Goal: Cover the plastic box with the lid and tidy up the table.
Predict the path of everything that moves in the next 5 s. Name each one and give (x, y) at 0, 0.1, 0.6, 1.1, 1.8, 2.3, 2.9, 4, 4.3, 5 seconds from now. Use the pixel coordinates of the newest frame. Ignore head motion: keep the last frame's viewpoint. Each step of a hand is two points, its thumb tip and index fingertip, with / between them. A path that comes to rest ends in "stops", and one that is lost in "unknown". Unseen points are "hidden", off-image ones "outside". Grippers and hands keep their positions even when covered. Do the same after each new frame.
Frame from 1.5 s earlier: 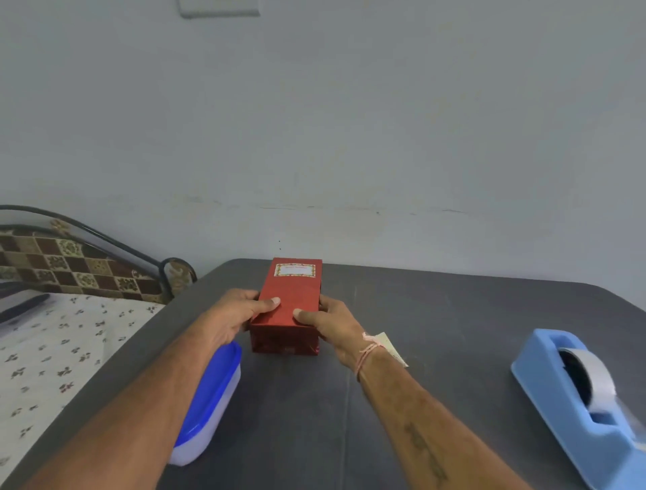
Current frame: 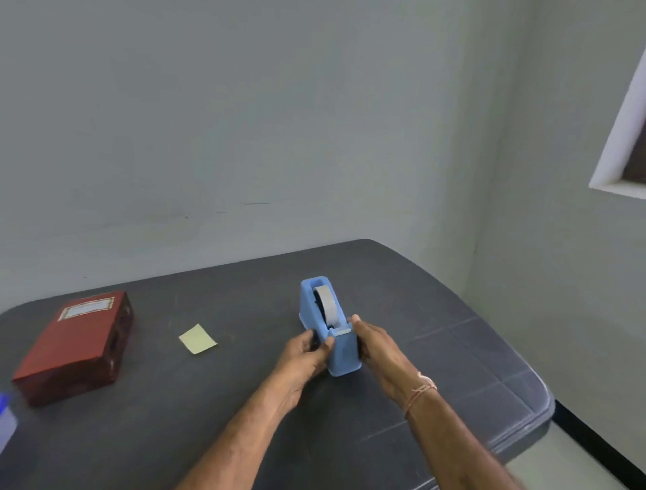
light blue tape dispenser: (328, 323) (330, 323) (401, 328) (410, 330) (412, 332) (411, 324) (411, 324) (411, 324) (411, 324) hidden
yellow sticky note: (198, 339) (198, 339) (198, 339) (198, 339) (198, 339) (198, 339) (183, 335) (281, 231) (312, 211) hidden
left hand: (335, 340)/(335, 332) (339, 341)/(339, 333) (421, 344)/(413, 333) (431, 344)/(419, 334) (388, 339)/(369, 329) (189, 348)/(165, 328) (169, 335)/(162, 332) (273, 231)/(273, 227) (303, 212)/(304, 203) (454, 182)/(455, 180)
right hand: (351, 317)/(334, 330) (354, 319)/(337, 331) (433, 326)/(416, 334) (448, 332)/(429, 340) (445, 322)/(438, 326) (216, 336)/(212, 313) (187, 335)/(190, 331) (275, 221)/(271, 220) (306, 198)/(307, 204) (452, 177)/(449, 181)

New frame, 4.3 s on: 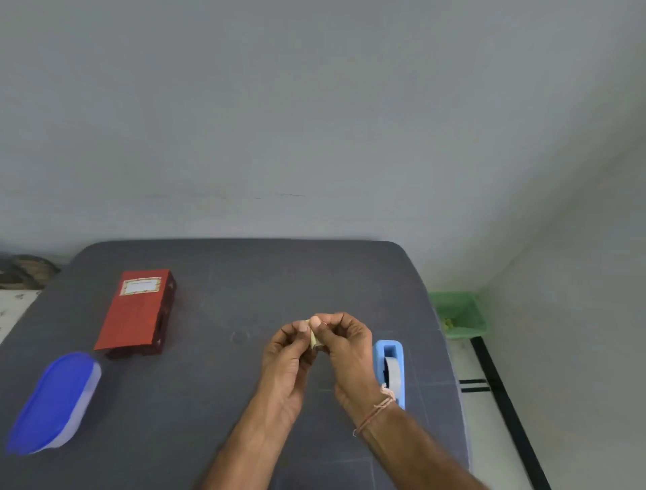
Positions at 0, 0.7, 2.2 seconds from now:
yellow sticky note: (315, 338) hidden (484, 287)
left hand: (308, 329)/(310, 329) (457, 352)/(458, 351) (479, 288)/(475, 289)
right hand: (312, 325)/(313, 328) (456, 349)/(451, 354) (488, 287)/(488, 283)

